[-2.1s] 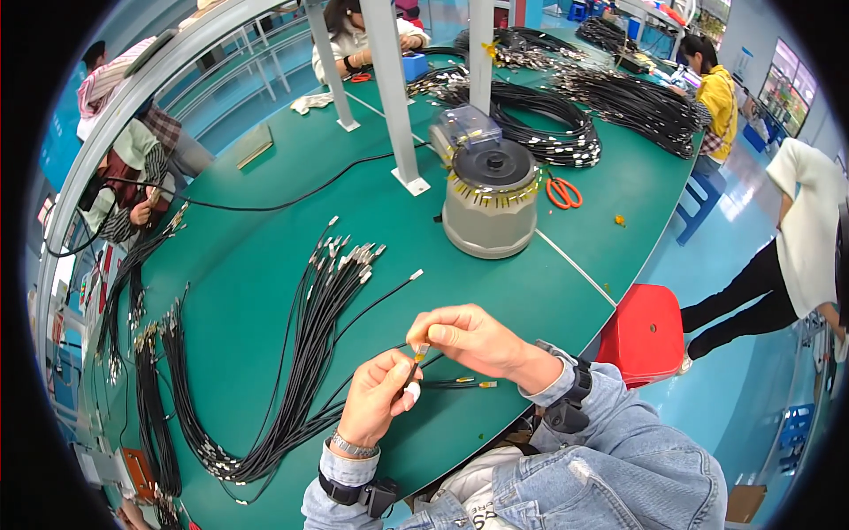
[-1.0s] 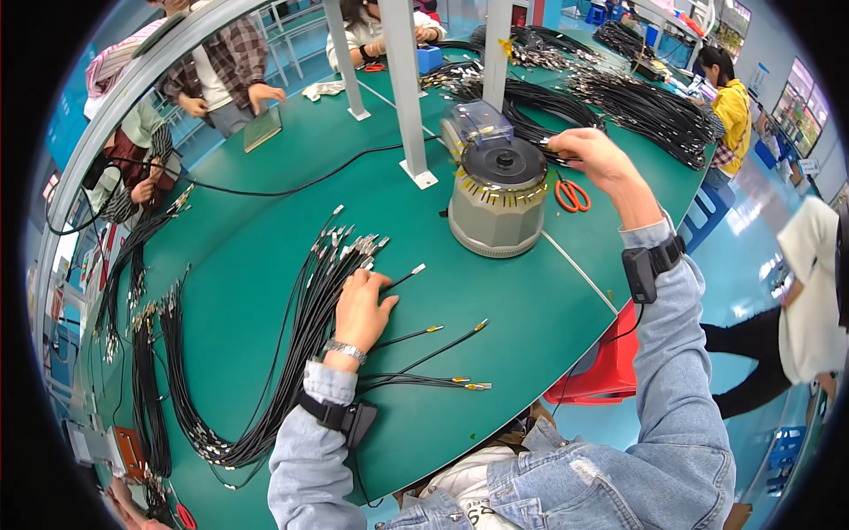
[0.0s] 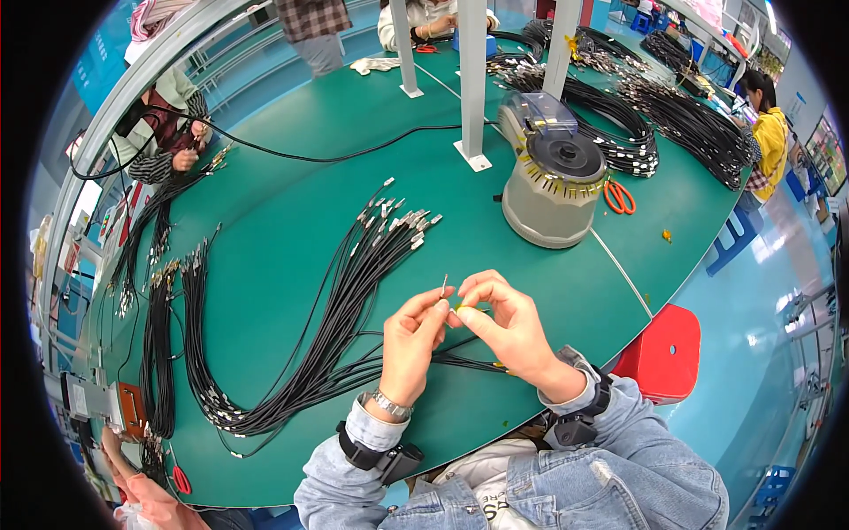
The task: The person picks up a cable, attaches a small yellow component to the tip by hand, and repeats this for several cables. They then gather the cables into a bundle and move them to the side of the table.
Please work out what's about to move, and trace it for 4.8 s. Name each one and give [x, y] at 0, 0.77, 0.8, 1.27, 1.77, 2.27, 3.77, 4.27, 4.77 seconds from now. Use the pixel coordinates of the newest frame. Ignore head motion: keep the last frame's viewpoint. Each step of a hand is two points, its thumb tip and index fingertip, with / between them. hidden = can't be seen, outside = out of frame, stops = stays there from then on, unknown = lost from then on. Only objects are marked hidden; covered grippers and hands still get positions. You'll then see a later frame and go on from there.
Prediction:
black cable with metal connector: [442, 298] [455, 310] stops
left hand: [444, 303]/[452, 293] [456, 320]/[455, 309] [456, 320]/[454, 308] [457, 321]/[456, 308] [458, 322]/[455, 306] [458, 322]/[457, 308] [448, 310]/[454, 319] stops

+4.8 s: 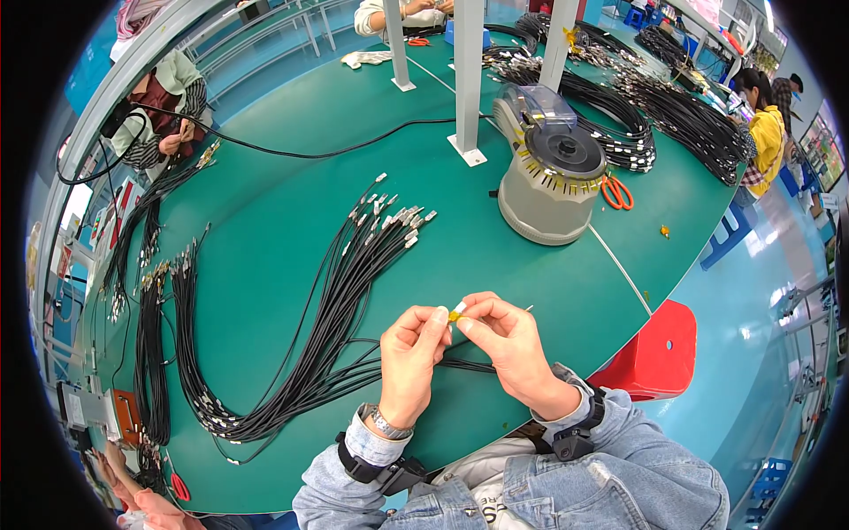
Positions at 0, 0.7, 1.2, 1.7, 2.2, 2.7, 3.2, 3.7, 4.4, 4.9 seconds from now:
small yellow tape piece: [454, 317] [455, 314] [454, 314] [451, 310] [449, 312] [452, 311] [451, 311] [451, 311] [457, 314] [471, 290]
left hand: [445, 315]/[448, 320] [448, 325]/[450, 320] [446, 324]/[449, 320] [443, 321]/[442, 321] [439, 320]/[441, 320] [445, 320]/[442, 319] [447, 323]/[438, 324] [448, 323]/[432, 316] [450, 326]/[446, 309] [452, 324]/[432, 302]
right hand: [465, 327]/[462, 323] [468, 322]/[464, 318] [466, 320]/[461, 316] [463, 315]/[458, 310] [462, 321]/[456, 322] [465, 326]/[458, 325] [469, 325]/[463, 323] [468, 324]/[464, 323] [469, 325]/[466, 321] [472, 322]/[475, 299]

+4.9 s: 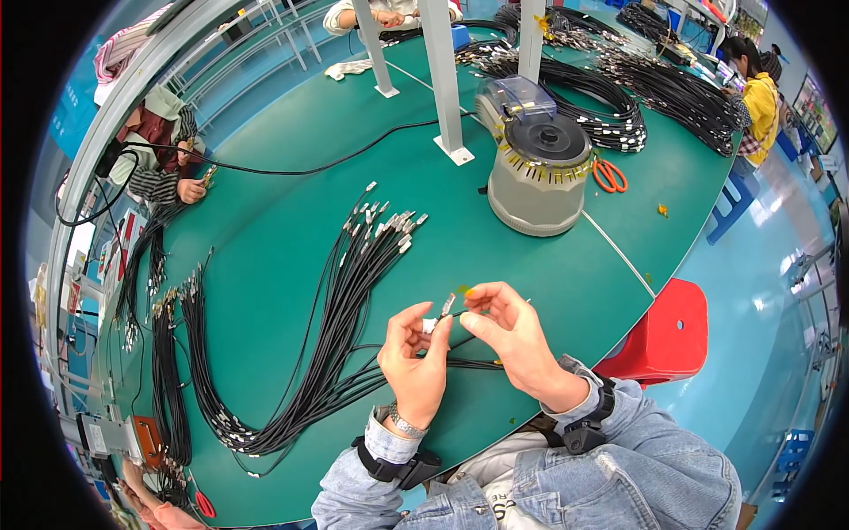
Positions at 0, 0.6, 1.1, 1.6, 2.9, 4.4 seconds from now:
black cable with metal connector: [442, 315] [455, 304] stops
small yellow tape piece: [463, 290] [464, 307] [462, 301] [462, 301] [461, 303] [456, 305]
left hand: [448, 324]/[427, 305] [456, 312]/[458, 297] [454, 313]/[454, 297] [455, 313]/[454, 298] [450, 313]/[456, 307] [443, 308]/[452, 304]

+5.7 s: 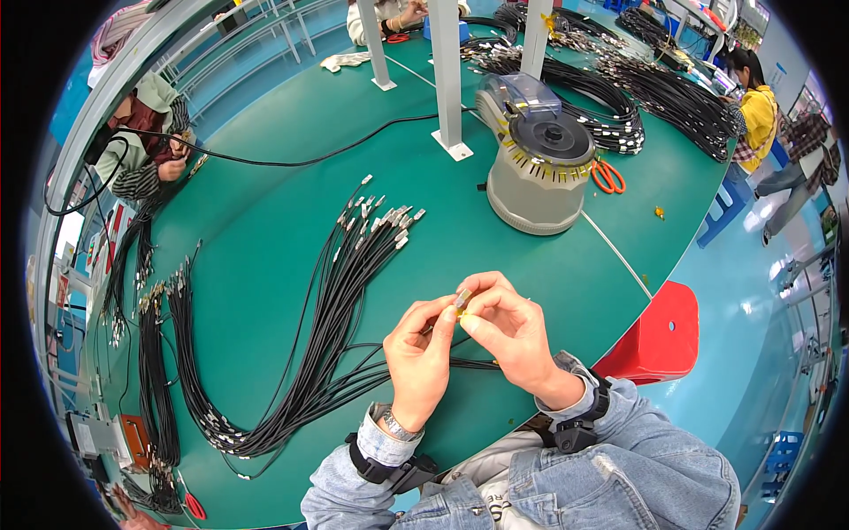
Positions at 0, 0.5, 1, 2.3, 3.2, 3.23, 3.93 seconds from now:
small yellow tape piece: [462, 313] [461, 304] [461, 305] [458, 311] [448, 304] stops
right hand: [468, 322]/[467, 319] [467, 315]/[467, 314] [467, 315]/[468, 315] [468, 323]/[467, 320] [459, 321]/[457, 300] [459, 322]/[457, 301] [457, 313]/[457, 312]

